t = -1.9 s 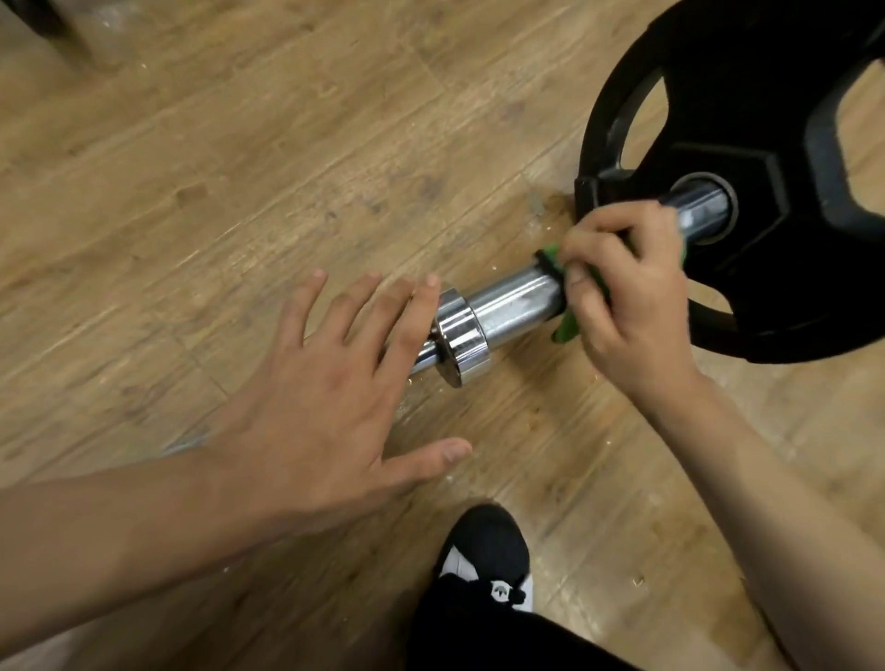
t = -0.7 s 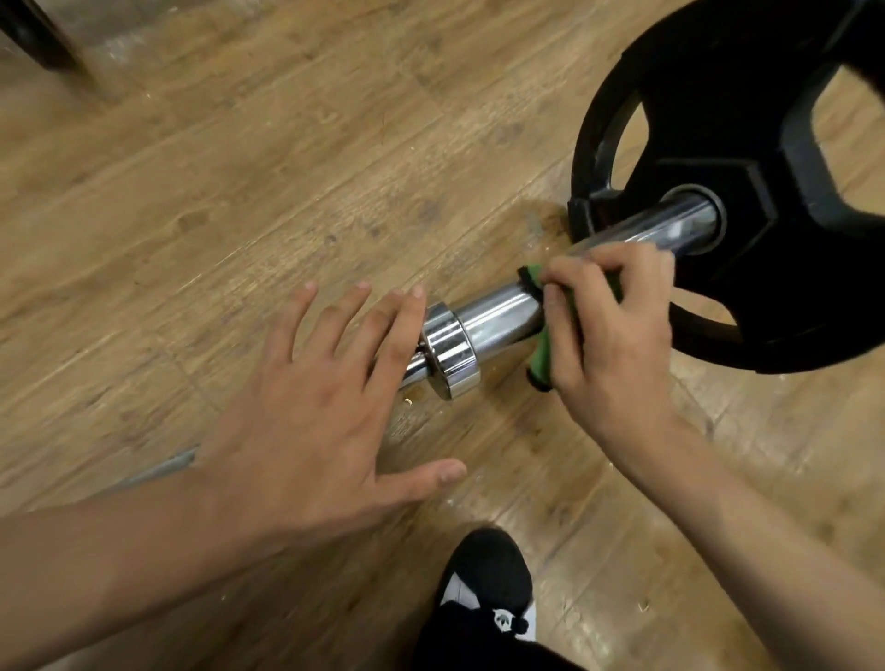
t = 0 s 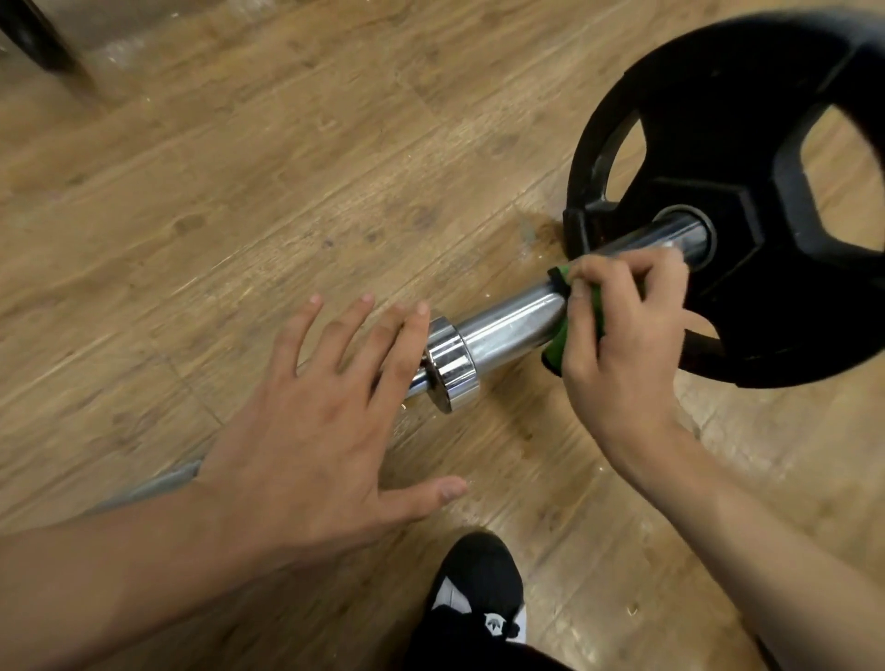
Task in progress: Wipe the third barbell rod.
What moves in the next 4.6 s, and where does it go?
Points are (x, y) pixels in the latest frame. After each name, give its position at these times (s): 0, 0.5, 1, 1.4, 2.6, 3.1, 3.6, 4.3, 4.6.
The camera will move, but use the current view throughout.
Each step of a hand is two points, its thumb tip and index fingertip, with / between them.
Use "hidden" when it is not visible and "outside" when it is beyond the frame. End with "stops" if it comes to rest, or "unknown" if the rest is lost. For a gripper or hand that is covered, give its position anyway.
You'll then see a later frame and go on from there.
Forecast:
green cleaning cloth with black trim: (581, 313) (575, 337) (627, 259) (624, 258) (465, 317) (485, 319) (474, 324) (584, 248) (562, 264)
left hand: (460, 449)/(401, 306) (463, 456)/(404, 310) (455, 437)/(393, 296) (454, 434)/(393, 290) (357, 468)/(331, 327) (357, 468)/(329, 332) (378, 482)/(338, 335) (376, 466)/(331, 322) (376, 471)/(329, 327)
right hand: (596, 277)/(591, 268) (586, 294)/(577, 291) (640, 230)/(621, 210) (640, 220)/(623, 205) (356, 281)/(365, 271) (363, 302)/(363, 290) (381, 311)/(383, 305) (555, 238)/(526, 207) (548, 250)/(528, 233)

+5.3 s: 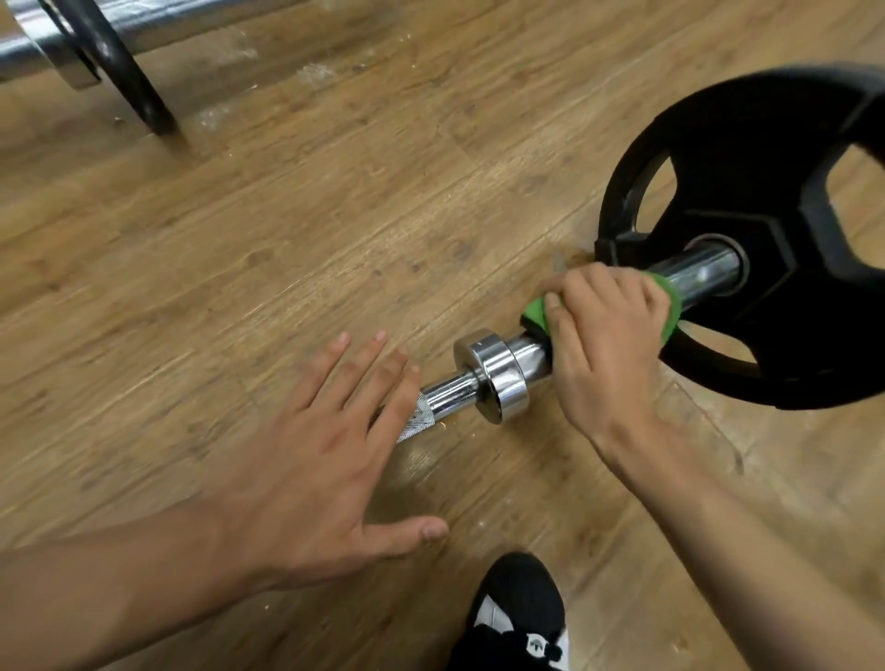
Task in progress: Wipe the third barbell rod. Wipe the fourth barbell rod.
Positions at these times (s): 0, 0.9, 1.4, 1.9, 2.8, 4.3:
green cleaning cloth with black trim: (606, 307) (483, 339) hidden hidden outside (764, 215)
right hand: (556, 292)/(544, 301) (432, 335)/(452, 319) unknown

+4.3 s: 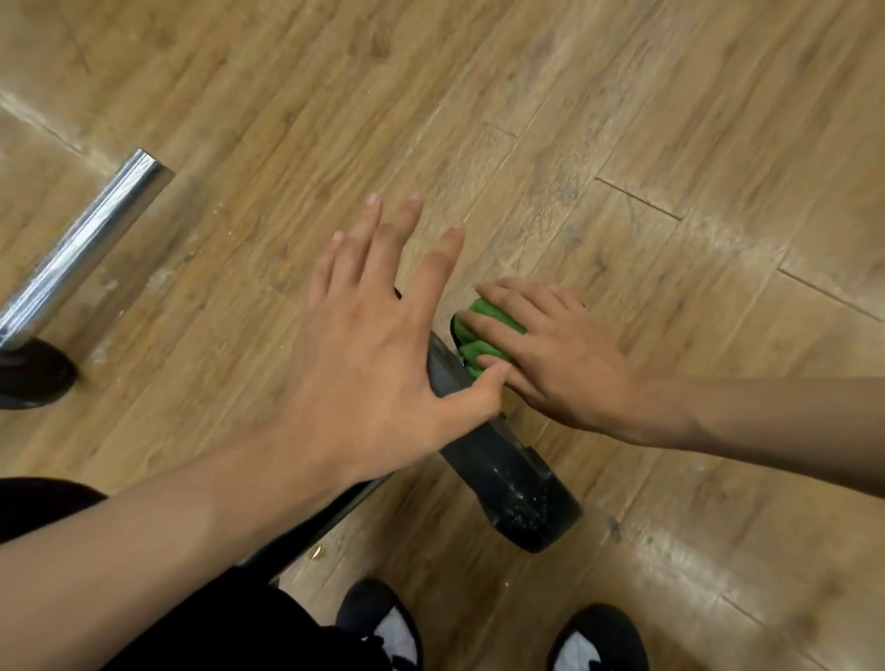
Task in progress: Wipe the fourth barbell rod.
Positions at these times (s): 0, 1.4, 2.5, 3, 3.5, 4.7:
green cleaning cloth with black trim: (484, 335) (479, 324) (521, 319) (573, 303) (486, 294) (473, 268)
left hand: (497, 362)/(451, 236) (440, 274)/(396, 215) (523, 387)/(466, 284) (561, 434)/(516, 313) (417, 299)/(396, 216) (448, 279)/(407, 215)
right hand: (479, 350)/(474, 314) (435, 286)/(468, 301) (471, 333)/(493, 316) (481, 334)/(498, 329) (473, 323)/(466, 286) (464, 323)/(454, 283)

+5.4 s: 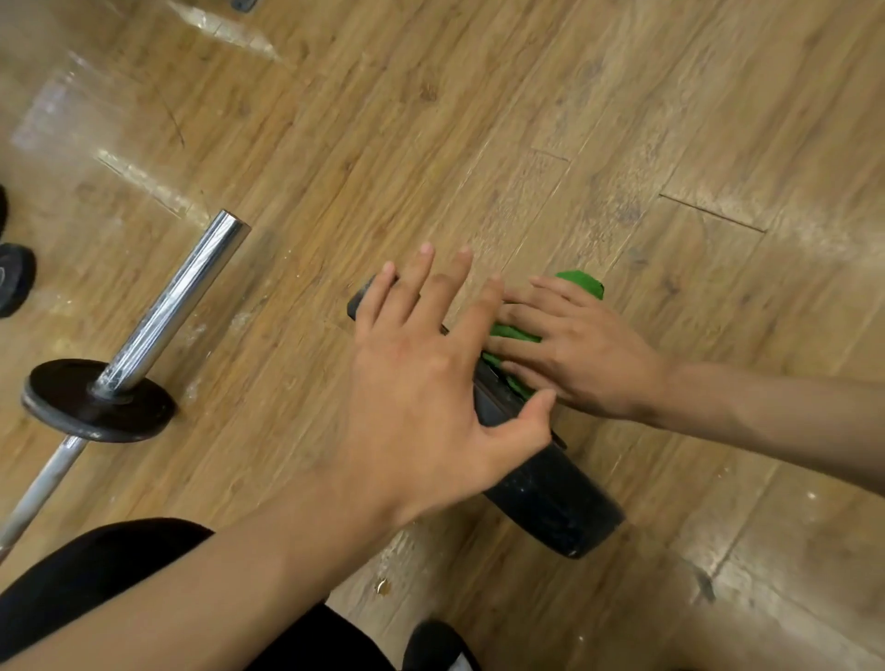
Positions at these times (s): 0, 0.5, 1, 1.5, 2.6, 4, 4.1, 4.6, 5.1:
green cleaning cloth with black trim: (539, 325) (558, 340) (568, 315) (544, 337) (497, 345) (576, 419) (569, 409) (535, 359) (502, 313)
left hand: (541, 388)/(493, 286) (567, 438)/(513, 314) (556, 426)/(492, 282) (544, 421)/(489, 285) (521, 392)/(467, 266) (653, 572)/(579, 368) (637, 549)/(566, 361) (554, 408)/(515, 289) (523, 399)/(525, 296)
right hand: (503, 355)/(499, 339) (512, 339)/(532, 319) (500, 361)/(503, 346) (523, 305)/(539, 308) (490, 339)/(512, 340) (575, 426)/(562, 389) (532, 388)/(558, 390) (503, 344)/(541, 350) (510, 352)/(491, 313)

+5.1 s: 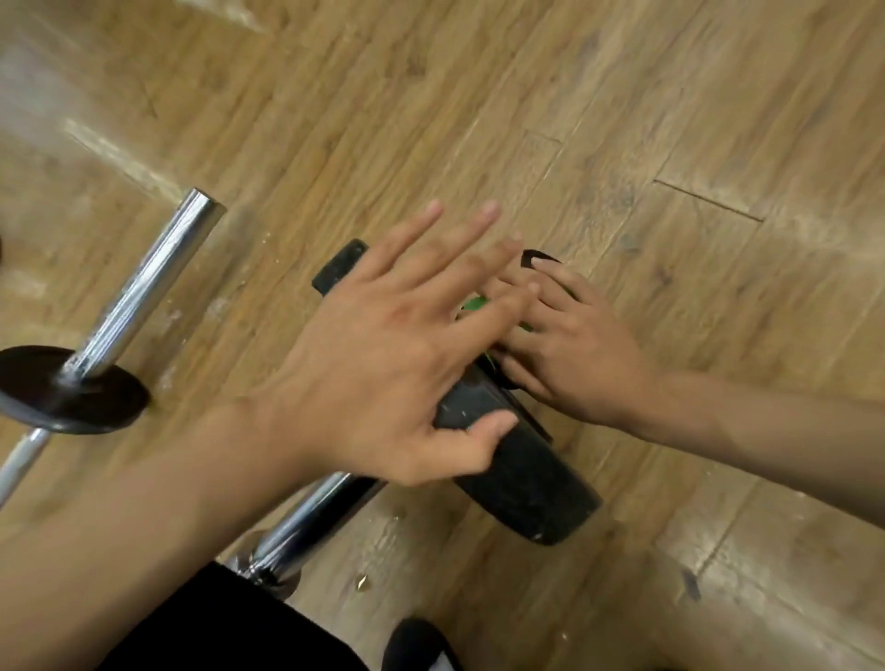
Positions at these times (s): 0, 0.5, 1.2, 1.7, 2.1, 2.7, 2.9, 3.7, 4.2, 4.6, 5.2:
green cleaning cloth with black trim: (487, 302) (417, 281) (505, 368) (556, 356) (599, 346) (525, 326) (585, 270) hidden hidden hidden outside
left hand: (503, 395)/(509, 283) (430, 283)/(414, 214) (509, 408)/(486, 304) (662, 609)/(642, 416) (546, 435)/(511, 298) (480, 345)/(454, 242) (475, 355)/(454, 244) unknown
right hand: (493, 344)/(475, 302) (422, 261)/(452, 265) (508, 361)/(523, 351) (543, 375)/(589, 396) (495, 346)/(523, 355) (490, 326)/(503, 328) (586, 208)/(600, 244) unknown

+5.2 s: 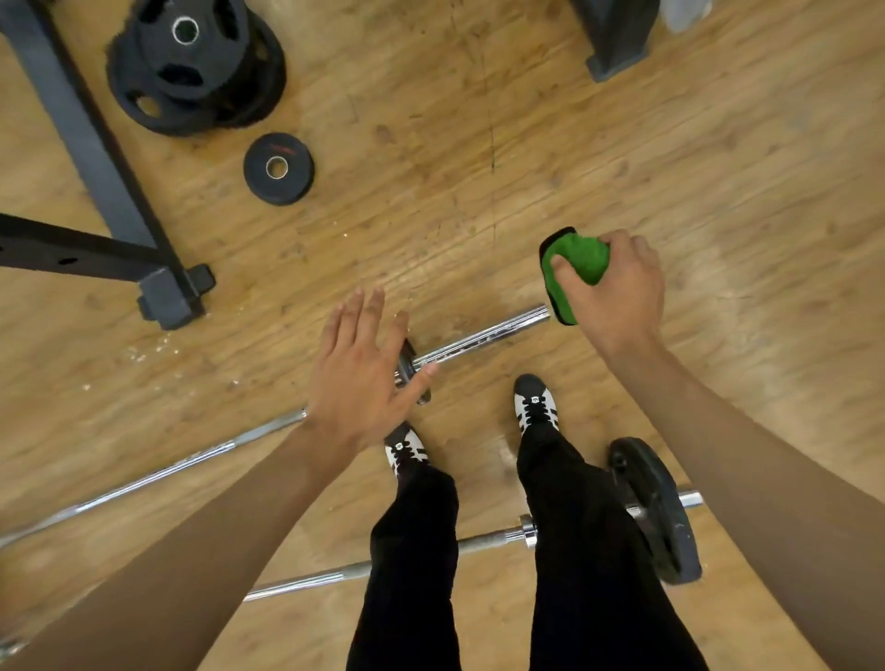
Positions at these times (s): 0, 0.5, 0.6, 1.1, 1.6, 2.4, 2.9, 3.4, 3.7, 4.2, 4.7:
green cleaning cloth with black trim: (575, 268) (553, 341) (545, 340) (525, 326) (517, 315) (520, 304) (506, 290) (491, 300) (514, 283) stops
left hand: (435, 352)/(396, 316) (423, 381)/(396, 348) (433, 382)/(406, 351) (459, 377)/(447, 333) (431, 382)/(439, 344) (432, 382)/(440, 346) (420, 355)/(422, 321) (426, 359)/(426, 326) stops
right hand: (559, 257)/(592, 253) (536, 336)/(571, 330) (530, 338)/(562, 333) (527, 319)/(539, 314) (514, 317)/(520, 304) (519, 308)/(521, 297) (505, 288)/(503, 279) (486, 296)/(485, 290) (517, 284)/(517, 271) (502, 290)/(507, 281) (509, 285)/(513, 281)

